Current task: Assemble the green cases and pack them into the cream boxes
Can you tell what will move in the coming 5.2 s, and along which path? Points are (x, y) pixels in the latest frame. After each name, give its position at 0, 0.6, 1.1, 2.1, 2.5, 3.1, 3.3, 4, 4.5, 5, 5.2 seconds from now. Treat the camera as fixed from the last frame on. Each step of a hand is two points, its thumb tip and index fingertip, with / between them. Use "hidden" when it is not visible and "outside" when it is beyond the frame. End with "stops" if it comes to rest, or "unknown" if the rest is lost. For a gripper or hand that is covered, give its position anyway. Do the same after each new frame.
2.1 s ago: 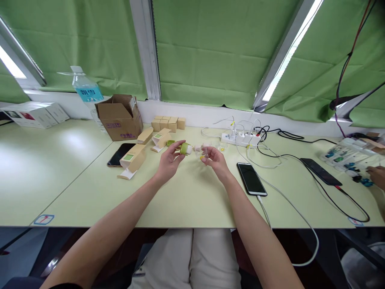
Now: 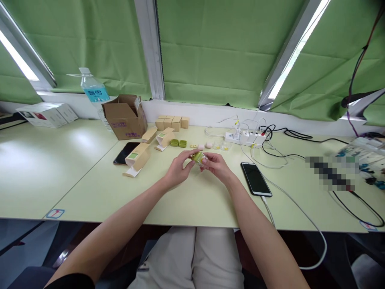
green case: (198, 157) (207, 158) (207, 158) hidden hidden hidden hidden hidden hidden (207, 158) (211, 154)
cream cardboard box: (138, 157) (136, 155) (170, 138) (202, 144) (201, 144) (201, 145) (200, 144) (199, 144) (194, 141) (189, 155) (194, 160)
left hand: (195, 162)/(200, 150) (170, 155)/(165, 141) (170, 150)/(167, 133) (194, 160)/(198, 147) (195, 158)/(199, 145) (199, 159)/(198, 143) (197, 158)/(197, 144) (197, 156)/(195, 146) (192, 152)/(184, 135) (189, 167)/(183, 152) (189, 162)/(186, 149)
right hand: (201, 160)/(196, 157) (205, 163)/(207, 155) (205, 158)/(206, 144) (204, 159)/(201, 148) (205, 157)/(202, 146) (204, 157)/(202, 145) (204, 158)/(201, 146) (198, 160)/(198, 146) (201, 159)/(197, 149) (207, 163)/(207, 152) (210, 158)/(210, 150)

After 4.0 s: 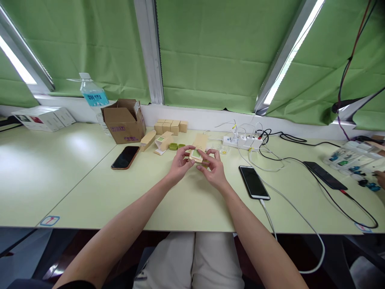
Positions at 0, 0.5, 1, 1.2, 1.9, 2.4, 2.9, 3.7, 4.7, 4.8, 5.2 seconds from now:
green case: hidden hidden (206, 161) (210, 158) (207, 149) (203, 157) (201, 163) (198, 168) hidden hidden hidden
cream cardboard box: (199, 149) (194, 145) (188, 159) (193, 164) (198, 169) (194, 166) (197, 168) stops
left hand: (196, 159)/(194, 149) (192, 156)/(184, 139) (188, 171)/(182, 156) (188, 166)/(185, 153) (198, 165)/(200, 164) (198, 168)/(198, 161) (198, 170)/(201, 159) (200, 171)/(201, 159) (192, 166)/(196, 162) stops
right hand: (197, 164)/(197, 150) (200, 163)/(196, 153) (206, 167)/(206, 156) (209, 162)/(209, 154) (201, 155)/(208, 142) (202, 163)/(204, 151) (202, 168)/(200, 161) (204, 164)/(200, 166) (203, 166)/(202, 167) (203, 166)/(202, 167) (203, 171)/(202, 172)

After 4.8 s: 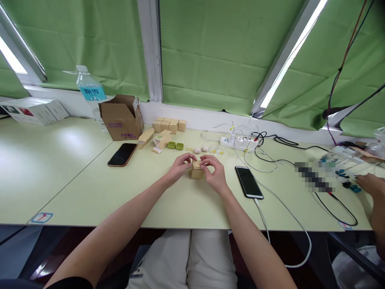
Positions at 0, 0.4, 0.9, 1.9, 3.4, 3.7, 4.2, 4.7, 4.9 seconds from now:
cream cardboard box: (197, 169) (197, 169) (198, 145) (188, 124) stops
green case: (171, 145) (171, 145) (171, 145) (171, 145) (171, 145) (170, 150) (186, 156) stops
small yellow plastic clip: (192, 149) (192, 149) (192, 149) (192, 149) hidden hidden (198, 154) stops
left hand: (191, 165)/(195, 162) (192, 165)/(194, 164) (171, 156)/(178, 153) (173, 163)/(182, 161) (170, 150)/(172, 150) (169, 155)/(171, 155) (187, 161)/(187, 151) (187, 159)/(190, 145) (187, 158)/(189, 146)
right hand: (201, 165)/(200, 166) (201, 170)/(200, 171) (200, 151)/(201, 143) (189, 127)/(190, 125) (193, 152)/(188, 150) (187, 150)/(184, 149) (199, 149)/(202, 152) (198, 154)/(200, 152) (196, 156)/(198, 153)

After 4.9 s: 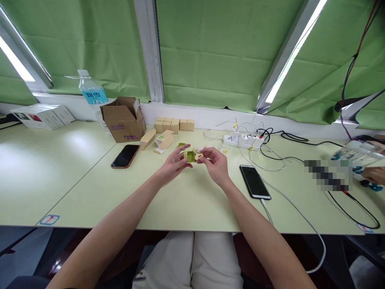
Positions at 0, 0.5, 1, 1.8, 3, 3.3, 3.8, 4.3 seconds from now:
left hand: (189, 158)/(191, 145) (192, 161)/(196, 153) (193, 162)/(197, 155) (193, 163)/(197, 155) (190, 160)/(192, 152) (189, 160)/(192, 154) (192, 159)/(191, 160) (191, 158)/(194, 160)
right hand: (198, 156)/(200, 153) (200, 159)/(195, 159) (199, 160)/(195, 161) (199, 161)/(195, 161) (194, 166)/(195, 152) (194, 165)/(197, 155) (195, 164)/(193, 159) (195, 165)/(196, 154)

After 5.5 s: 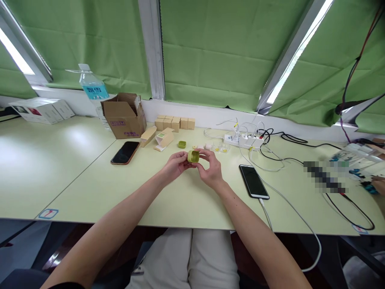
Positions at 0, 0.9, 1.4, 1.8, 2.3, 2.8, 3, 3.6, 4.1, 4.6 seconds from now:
green case: (193, 157) (185, 149) (186, 148) (189, 151) (190, 151) (190, 151) (190, 152) (188, 151) (181, 149) (185, 155)
pinkish-white rounded insert: hidden hidden (201, 147) (195, 153) (196, 153) (196, 153) (196, 153) (193, 153) (186, 150) (188, 155)
left hand: (191, 154)/(191, 158) (183, 149)/(183, 144) (186, 149)/(185, 143) (188, 150)/(189, 145) (190, 151)/(192, 145) (190, 152)/(192, 146) (190, 152)/(193, 147) (194, 159)/(192, 146) (185, 151)/(189, 144) (187, 154)/(191, 155)
right hand: (195, 162)/(198, 153) (204, 151)/(201, 148) (198, 149)/(200, 144) (192, 153)/(191, 153) (192, 152)/(191, 153) (193, 151)/(192, 154) (194, 150)/(192, 153) (191, 150)/(189, 156) (192, 156)/(192, 142) (190, 157)/(185, 150)

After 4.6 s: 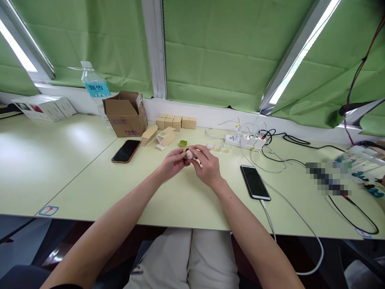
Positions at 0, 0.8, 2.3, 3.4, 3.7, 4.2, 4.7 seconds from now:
left hand: (188, 153)/(192, 154) (193, 160)/(194, 150) (195, 160)/(193, 146) (191, 157)/(196, 150) (191, 157)/(196, 149) (194, 156)/(195, 147) (194, 155)/(195, 146)
right hand: (191, 157)/(186, 149) (193, 151)/(194, 156) (192, 149)/(190, 152) (192, 158)/(185, 150) (192, 158)/(185, 148) stops

